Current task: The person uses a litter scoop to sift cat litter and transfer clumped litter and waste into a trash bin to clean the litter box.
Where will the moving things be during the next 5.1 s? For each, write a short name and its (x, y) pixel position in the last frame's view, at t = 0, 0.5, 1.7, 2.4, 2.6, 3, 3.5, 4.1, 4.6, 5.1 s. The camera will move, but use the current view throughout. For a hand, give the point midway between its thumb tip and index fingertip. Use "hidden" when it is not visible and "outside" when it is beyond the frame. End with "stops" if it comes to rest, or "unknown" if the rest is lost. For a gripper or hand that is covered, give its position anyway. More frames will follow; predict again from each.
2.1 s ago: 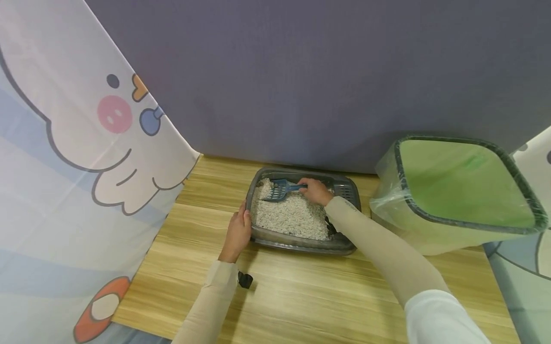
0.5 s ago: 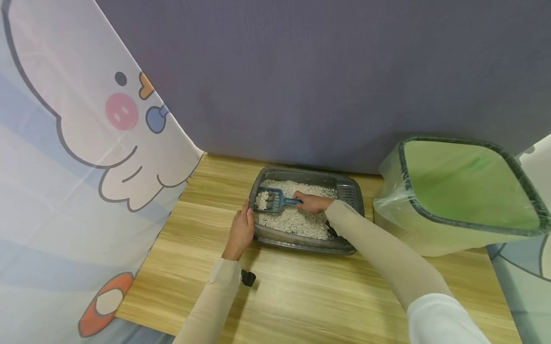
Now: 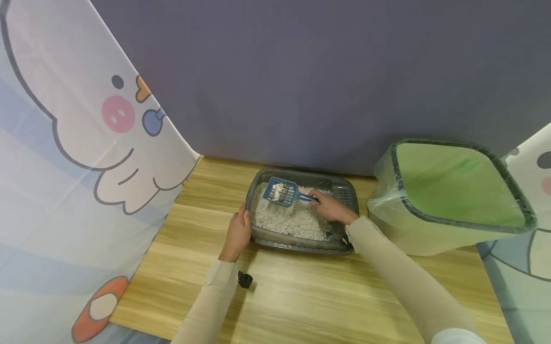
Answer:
blue slotted litter scoop: (287, 193) (294, 192) (360, 155) (478, 161) (483, 157) (387, 172) (325, 224) (319, 223) (307, 215) (296, 210)
right hand: (308, 201) (318, 203) (395, 181) (535, 195) (531, 193) (429, 207) (343, 232) (333, 231) (318, 222) (306, 221)

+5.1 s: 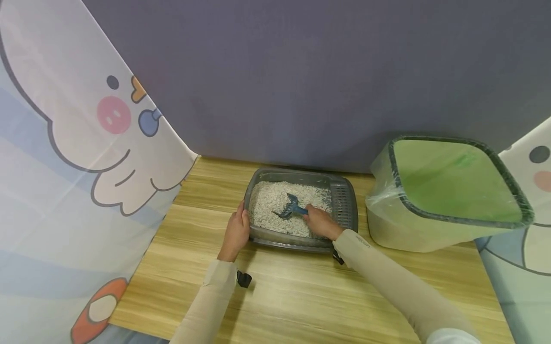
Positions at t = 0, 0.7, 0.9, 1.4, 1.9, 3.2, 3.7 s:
blue slotted litter scoop: (294, 208) (286, 192) (286, 193) (294, 184) (296, 182) (297, 188) hidden
right hand: (304, 220) (304, 211) (308, 209) (318, 203) (322, 199) (326, 200) unknown

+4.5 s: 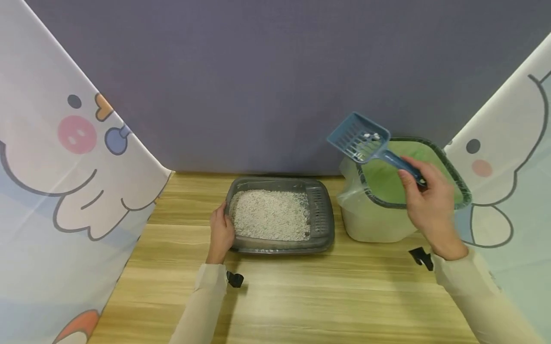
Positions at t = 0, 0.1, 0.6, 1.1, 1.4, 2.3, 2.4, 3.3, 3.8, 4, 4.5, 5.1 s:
blue slotted litter scoop: (368, 145) (391, 142) (415, 160) (321, 190) (286, 217) (258, 224) (257, 221) (272, 190) (275, 187) (275, 188) (277, 188) (345, 149)
right hand: (406, 164) (426, 162) (461, 178) (359, 204) (306, 219) (271, 231) (269, 229) (295, 206) (300, 202) (300, 203) (303, 201) (382, 167)

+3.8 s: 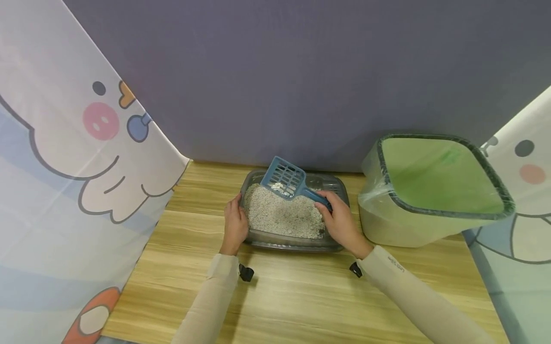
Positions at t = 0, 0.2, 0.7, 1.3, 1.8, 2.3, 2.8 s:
blue slotted litter scoop: (291, 183) (291, 185) (292, 185) (368, 147) (444, 162) (447, 154) (300, 213)
right hand: (316, 201) (316, 201) (319, 200) (410, 169) (497, 183) (484, 191) (320, 223)

